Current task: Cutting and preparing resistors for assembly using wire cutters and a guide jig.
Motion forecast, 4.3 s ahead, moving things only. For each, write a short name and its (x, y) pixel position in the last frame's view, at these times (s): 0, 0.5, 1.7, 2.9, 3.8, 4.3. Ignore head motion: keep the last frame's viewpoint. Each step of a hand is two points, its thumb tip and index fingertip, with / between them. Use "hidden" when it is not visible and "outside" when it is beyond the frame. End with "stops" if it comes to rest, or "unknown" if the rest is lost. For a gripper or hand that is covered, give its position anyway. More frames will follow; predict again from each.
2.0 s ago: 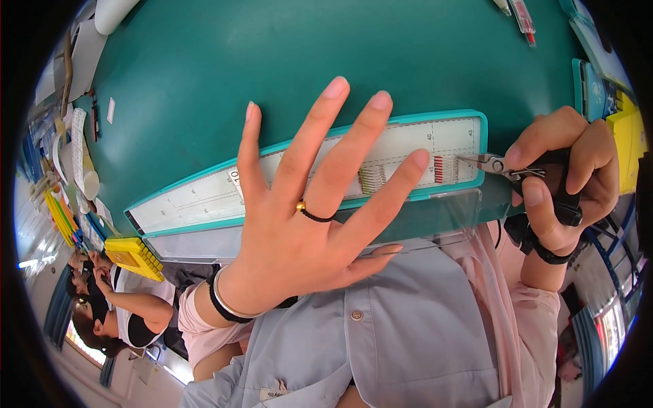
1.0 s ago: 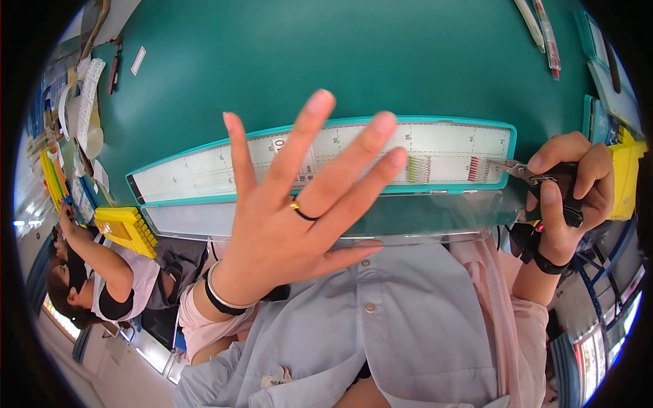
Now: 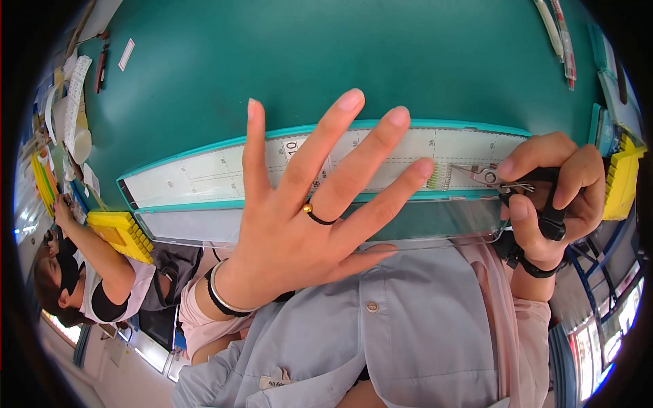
right hand: (510, 199)/(559, 185) (517, 196)/(563, 185) (514, 213)/(564, 197) (509, 213)/(556, 203) (507, 211)/(555, 200) (512, 216)/(561, 200)

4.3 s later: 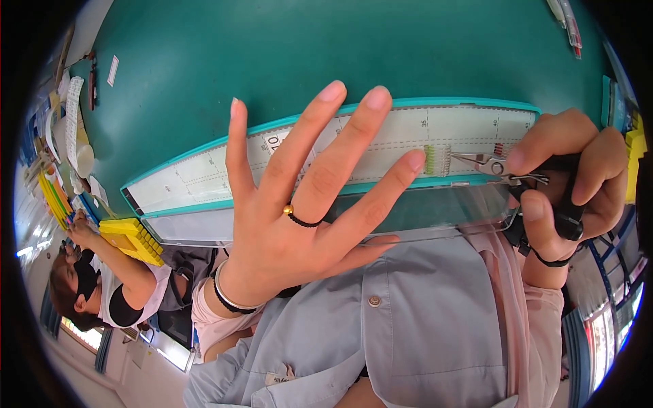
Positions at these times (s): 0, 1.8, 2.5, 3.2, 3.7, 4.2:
black-handled wire cutters: (522, 173) (566, 135) (563, 143) (562, 137) stops
left hand: (384, 236)/(402, 161) (319, 242)/(262, 172) (157, 208)/(146, 183) (173, 188)/(135, 175) (182, 191)/(138, 179) (138, 290)/(115, 269)
right hand: (520, 206)/(575, 186) (545, 153)/(595, 158) (558, 160)/(580, 173) unknown

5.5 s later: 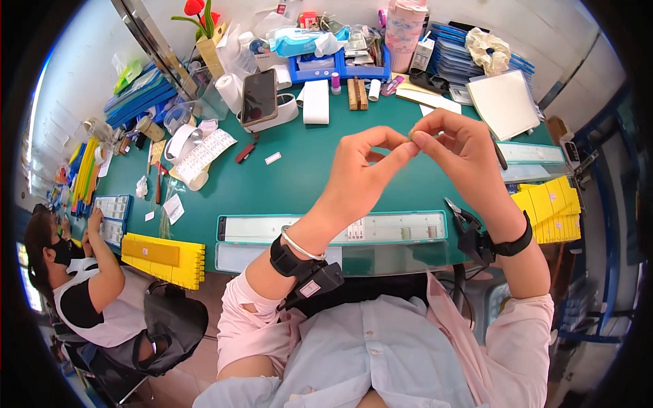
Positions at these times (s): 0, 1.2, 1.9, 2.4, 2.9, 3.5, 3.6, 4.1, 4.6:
thin fishing line with hooks: (411, 139) (361, 115) (366, 114) (364, 115) (357, 109) (367, 112) (367, 111) (361, 138) (372, 120)
left hand: (412, 148)/(414, 154) (357, 152)/(353, 156) (362, 154)/(358, 157) (362, 154)/(356, 157) (359, 153)/(353, 155) (364, 149)/(359, 152) (366, 147)/(361, 151) (365, 152)/(358, 155) (367, 148)/(363, 150)
right hand: (416, 137)/(415, 136) (366, 95)/(374, 100) (366, 94)/(373, 100) (366, 94)/(371, 101) (357, 81)/(362, 85) (361, 84)/(368, 87) (362, 84)/(371, 88) (358, 130)/(366, 140) (371, 103)/(378, 112)

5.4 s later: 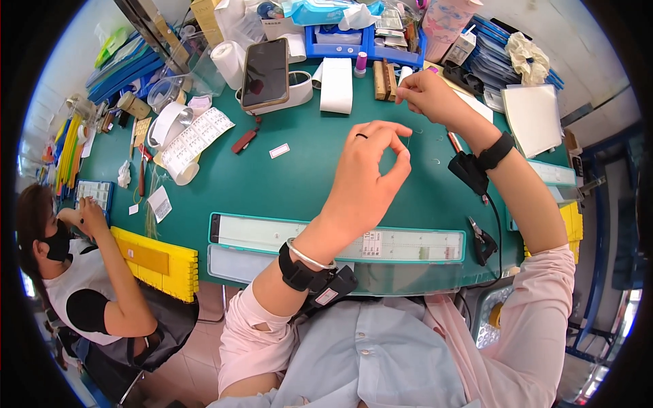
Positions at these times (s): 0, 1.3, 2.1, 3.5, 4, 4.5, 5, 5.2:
hook tool with dark and blue handle: hidden (524, 170) (524, 170) (527, 153) (418, 275) (421, 273) (429, 277) (430, 281)
thin fishing line with hooks: (406, 122) (407, 145) (386, 295) (383, 300) (385, 302) (383, 303) (382, 300) (384, 293)
left hand: (405, 155)/(397, 156) (408, 176)/(399, 176) (379, 301)/(380, 301) (379, 306)/(379, 301) (378, 303)/(377, 302) (376, 305)/(374, 302) (375, 305)/(371, 300) (378, 302)/(374, 296)
right hand: (397, 94)/(400, 104) (405, 139)/(410, 156) (390, 293)/(393, 313) (532, 166)/(529, 157) (442, 284)/(433, 275) (440, 281)/(442, 275) (445, 287)/(445, 280) (439, 293)/(439, 283)

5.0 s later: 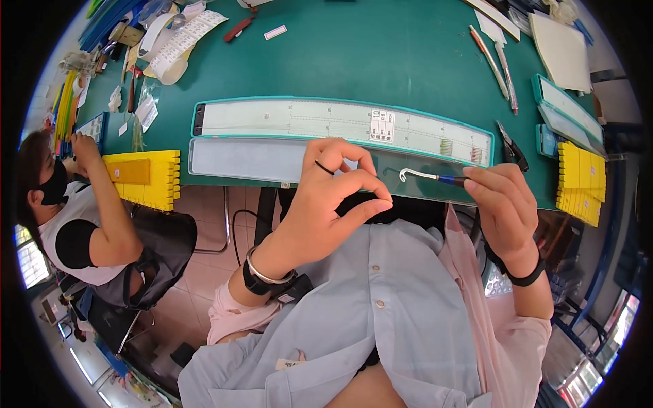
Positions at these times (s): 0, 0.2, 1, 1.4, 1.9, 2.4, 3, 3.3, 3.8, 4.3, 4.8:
hook tool with dark and blue handle: (452, 180) (452, 188) (434, 209) (438, 212) (448, 221) (438, 236) (440, 232) (430, 233) (436, 223) (438, 196) hidden
thin fishing line with hooks: (393, 200) (396, 188) (396, 190) (404, 183) (426, 186) (421, 199) (420, 197) (408, 199) (410, 198) (399, 191) (412, 192)
left hand: (383, 205)/(379, 198) (387, 201)/(382, 193) (390, 195)/(385, 191) (397, 185)/(390, 180) (420, 188)/(412, 186) (414, 197)/(413, 193) (409, 196)/(427, 188) (402, 189)/(417, 187) (410, 189)/(409, 192) (397, 183)/(386, 202) (404, 194)/(398, 194)
right hand: (471, 194)/(473, 180) (463, 203)/(463, 189) (452, 207)/(433, 224) (453, 219)/(425, 234) (457, 233)/(438, 243) (445, 249)/(431, 254) (436, 248)/(436, 244) (433, 240)/(438, 230) (450, 222)/(450, 212) (471, 184)/(464, 176) (530, 101)/(535, 71)

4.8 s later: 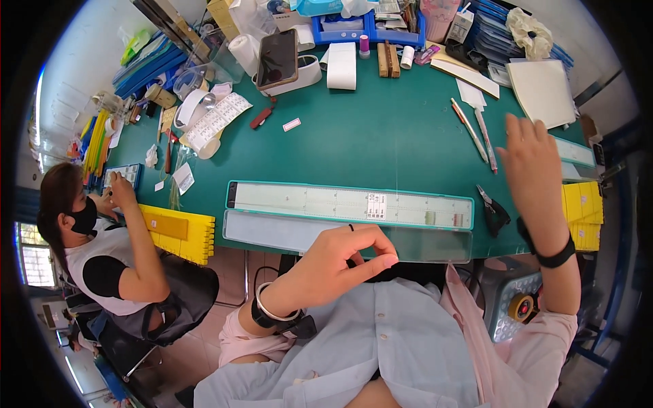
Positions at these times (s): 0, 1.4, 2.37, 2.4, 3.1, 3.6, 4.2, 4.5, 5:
thin fishing line with hooks: (397, 258) (331, 257) (286, 204) stops
left hand: (390, 260)/(387, 260) (327, 261)/(319, 256) (331, 262)/(323, 262) stops

